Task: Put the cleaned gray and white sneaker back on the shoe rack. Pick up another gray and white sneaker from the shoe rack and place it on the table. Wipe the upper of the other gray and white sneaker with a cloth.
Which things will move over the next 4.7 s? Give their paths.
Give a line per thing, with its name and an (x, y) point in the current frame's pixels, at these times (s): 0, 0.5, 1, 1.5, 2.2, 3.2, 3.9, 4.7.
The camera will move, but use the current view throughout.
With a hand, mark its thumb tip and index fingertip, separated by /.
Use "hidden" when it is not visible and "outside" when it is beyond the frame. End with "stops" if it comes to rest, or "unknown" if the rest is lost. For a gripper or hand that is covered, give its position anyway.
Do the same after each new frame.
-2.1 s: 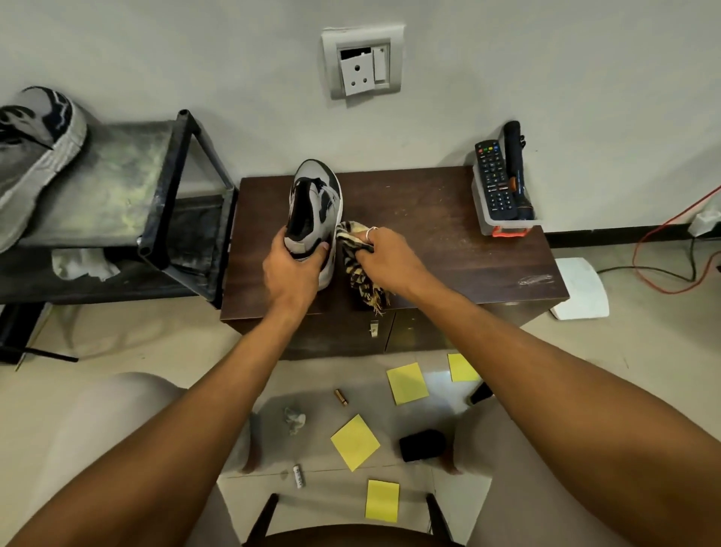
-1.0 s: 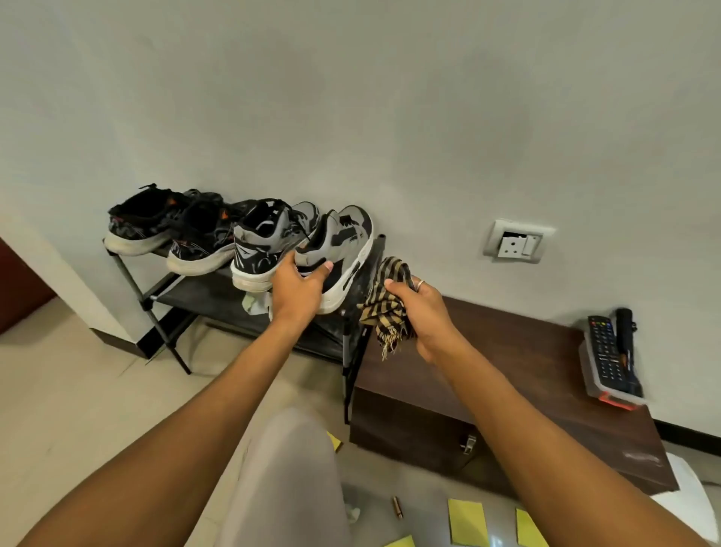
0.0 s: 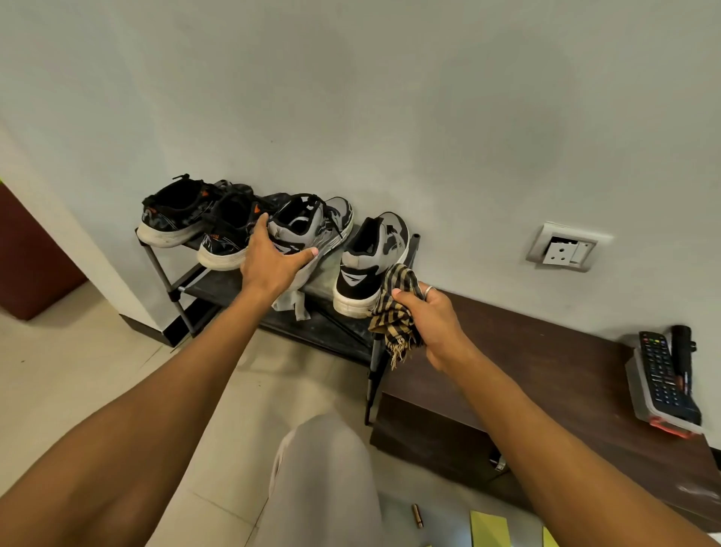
gray sneaker with black toe trim: (306, 231) (306, 234) (322, 193) (471, 254) (478, 360) (473, 368) stops
beige and black checkered cloth: (394, 311) (403, 303) (420, 303) (557, 330) (525, 411) (531, 358) (514, 370) (522, 360)
left hand: (317, 249)/(263, 215) (301, 236)/(269, 217) (323, 197)/(280, 171) (529, 271)/(490, 248) (505, 386)/(480, 359) (515, 348)/(491, 310) (499, 342)/(521, 335) (497, 341)/(517, 331)
right hand: (394, 291)/(390, 289) (402, 284)/(400, 279) (420, 279)/(416, 271) (561, 309)/(553, 293) (528, 395)/(518, 378) (529, 370)/(519, 355) (514, 382)/(508, 360) (521, 369)/(516, 362)

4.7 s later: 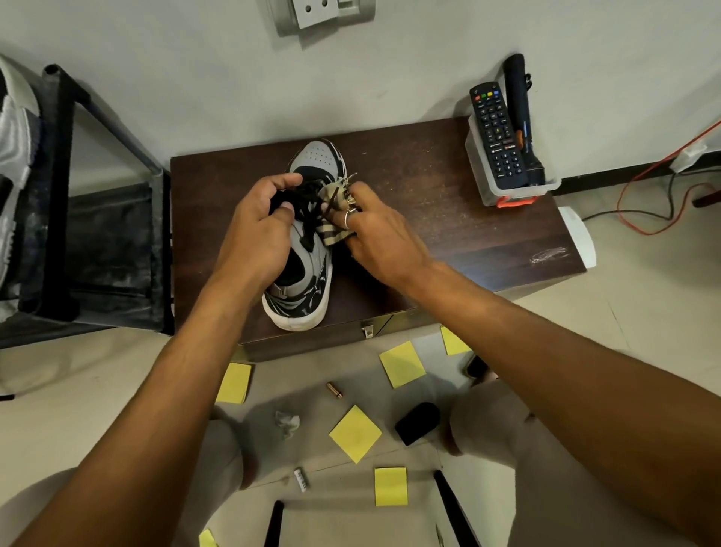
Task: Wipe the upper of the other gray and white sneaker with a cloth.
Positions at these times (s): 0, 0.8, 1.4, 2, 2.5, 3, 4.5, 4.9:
beige and black checkered cloth: (335, 212) (307, 249) (329, 225) (342, 217) (326, 278) (321, 265) (317, 265) (317, 229)
left hand: (284, 205)/(303, 175) (262, 205)/(277, 174) (275, 207)/(288, 172) (271, 205)/(284, 171) (259, 205)/(265, 170) (260, 205)/(265, 170) (265, 207)/(271, 168) (272, 208)/(280, 169)
right hand: (336, 227)/(331, 216) (312, 259)/(292, 258) (328, 233)/(307, 216) (342, 218)/(326, 199) (324, 279)/(316, 290) (323, 263)/(319, 276) (319, 262)/(328, 272) (311, 232)/(292, 229)

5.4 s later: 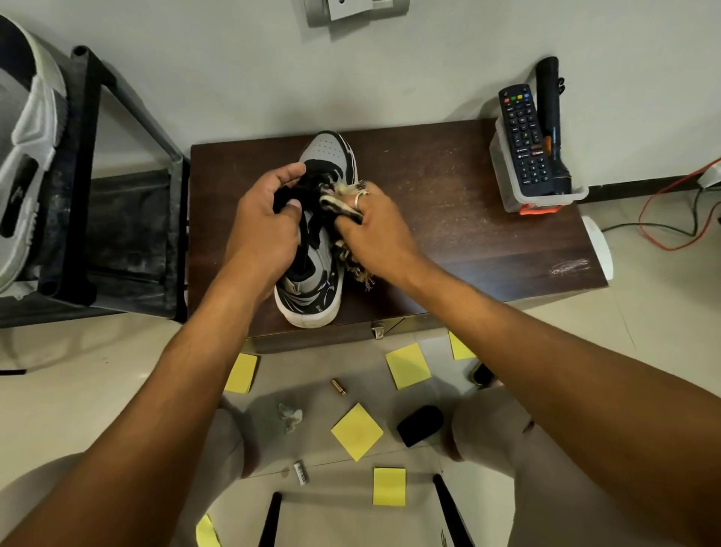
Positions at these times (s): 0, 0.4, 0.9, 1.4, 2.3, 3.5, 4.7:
gray sneaker with black toe trim: (315, 229) (316, 228) (310, 234) (290, 264) (275, 261) (274, 261) (262, 245)
beige and black checkered cloth: (344, 218) (350, 250) (356, 250) (365, 211) (358, 221) (357, 229) (400, 222)
left hand: (294, 202)/(305, 164) (296, 200)/(312, 166) (318, 201)/(312, 186) (324, 259)/(311, 196) (325, 255)/(306, 200) (330, 251)/(309, 204) (335, 262)/(342, 196)
right hand: (337, 216)/(324, 207) (346, 230)/(347, 247) (349, 233)/(356, 247) (368, 202)/(358, 181) (359, 215)/(361, 190) (353, 220)/(348, 209) (398, 210)/(383, 208)

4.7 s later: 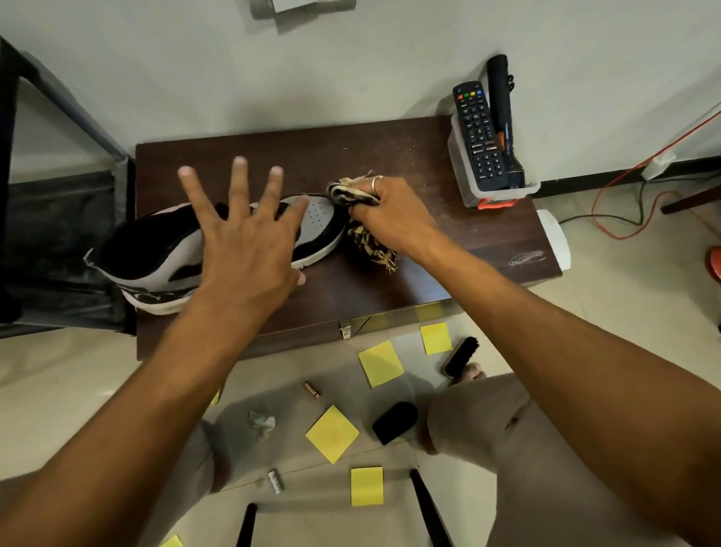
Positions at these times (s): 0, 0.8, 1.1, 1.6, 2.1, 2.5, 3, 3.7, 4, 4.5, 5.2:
gray sneaker with black toe trim: (214, 248) (210, 242) (227, 211) (237, 179) stops
beige and black checkered cloth: (359, 220) (359, 237) (375, 225) (322, 224) (340, 246) (318, 225) (311, 217) (318, 236) (318, 214) (330, 267) (310, 268)
left hand: (293, 264)/(297, 195) (274, 260)/(300, 206) (260, 256)/(304, 215) (288, 218)/(271, 180) (286, 223)/(265, 178) (283, 225)/(258, 181) (283, 226)/(258, 182) (283, 230)/(259, 184) (286, 228)/(260, 183) (282, 230)/(261, 188) (277, 229)/(272, 190)
right hand: (357, 208)/(342, 206) (351, 230)/(357, 238) (372, 209)/(371, 219) (321, 223)/(304, 210) (338, 230)/(348, 240) (316, 224)/(301, 225) (311, 218)/(290, 210) (318, 228)/(316, 244) (316, 208)/(298, 202) (318, 257)/(324, 269) (310, 287)/(293, 265)

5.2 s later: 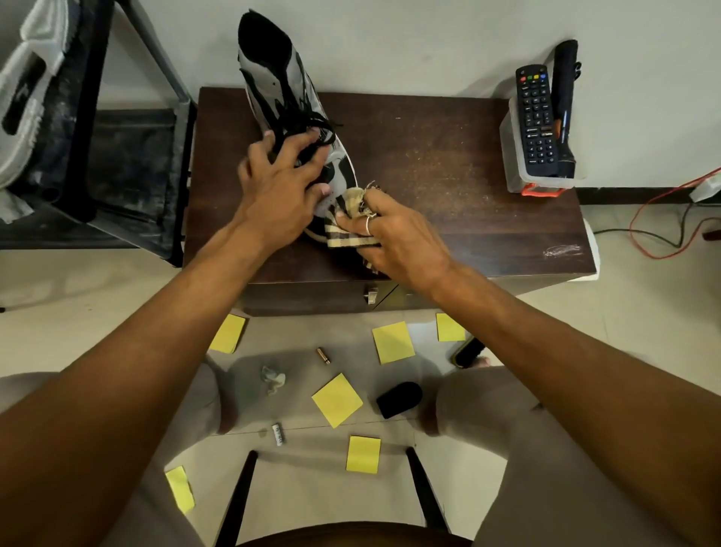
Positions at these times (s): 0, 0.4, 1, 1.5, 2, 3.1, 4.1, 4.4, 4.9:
beige and black checkered cloth: (353, 223) (333, 244) (364, 200) (342, 179) (336, 181) (359, 175) (345, 151) stops
left hand: (326, 182)/(326, 144) (325, 183)/(325, 146) (334, 195)/(321, 133) (338, 207)/(310, 123) (339, 210)/(310, 123) (334, 212)/(315, 125) stops
right hand: (349, 242)/(336, 218) (338, 253)/(336, 245) (359, 209)/(350, 189) (346, 193)/(343, 204) (345, 191)/(335, 197) (365, 167)/(340, 161) (351, 168)/(329, 149) (349, 161)/(334, 142) (353, 167)/(334, 148)

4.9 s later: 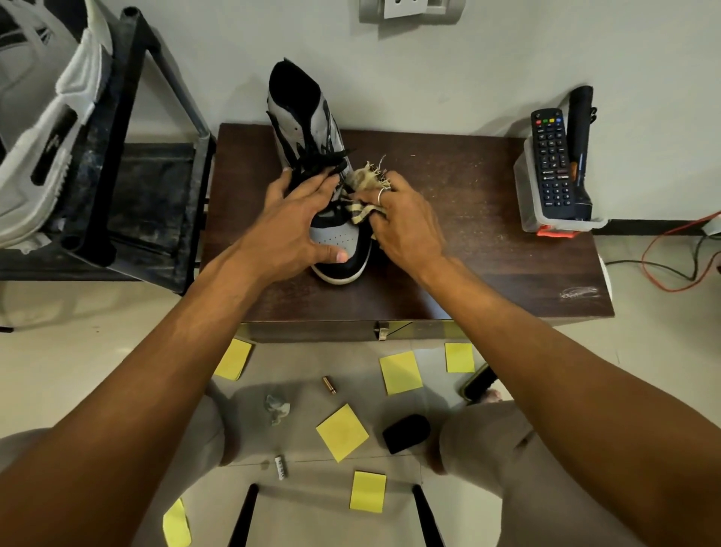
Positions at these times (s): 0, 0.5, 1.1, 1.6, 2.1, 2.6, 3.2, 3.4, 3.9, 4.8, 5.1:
gray sneaker with black toe trim: (319, 173) (310, 174) (297, 182) (303, 190) (304, 190) (305, 190) (301, 191) (302, 192) (301, 190) (306, 194) (306, 194)
beige and black checkered cloth: (365, 191) (381, 196) (334, 217) (326, 186) (337, 178) (335, 187) (335, 180) (320, 193) (323, 182) (359, 158) (338, 197)
left hand: (347, 252)/(331, 168) (309, 255)/(325, 180) (315, 172)/(267, 163) (291, 180)/(267, 162) (292, 177)/(273, 166) (291, 175)/(276, 172) (305, 163)/(266, 119) (310, 162)/(276, 126) (293, 156)/(283, 118) (300, 164)/(291, 105) (302, 165)/(291, 107)
right hand: (369, 208)/(351, 188) (382, 203)/(369, 179) (333, 226)/(320, 224) (326, 214)/(313, 176) (335, 199)/(322, 165) (338, 202)/(318, 179) (335, 202)/(317, 170) (322, 222)/(311, 213) (324, 208)/(307, 171) (358, 171)/(350, 131) (338, 202)/(319, 199)

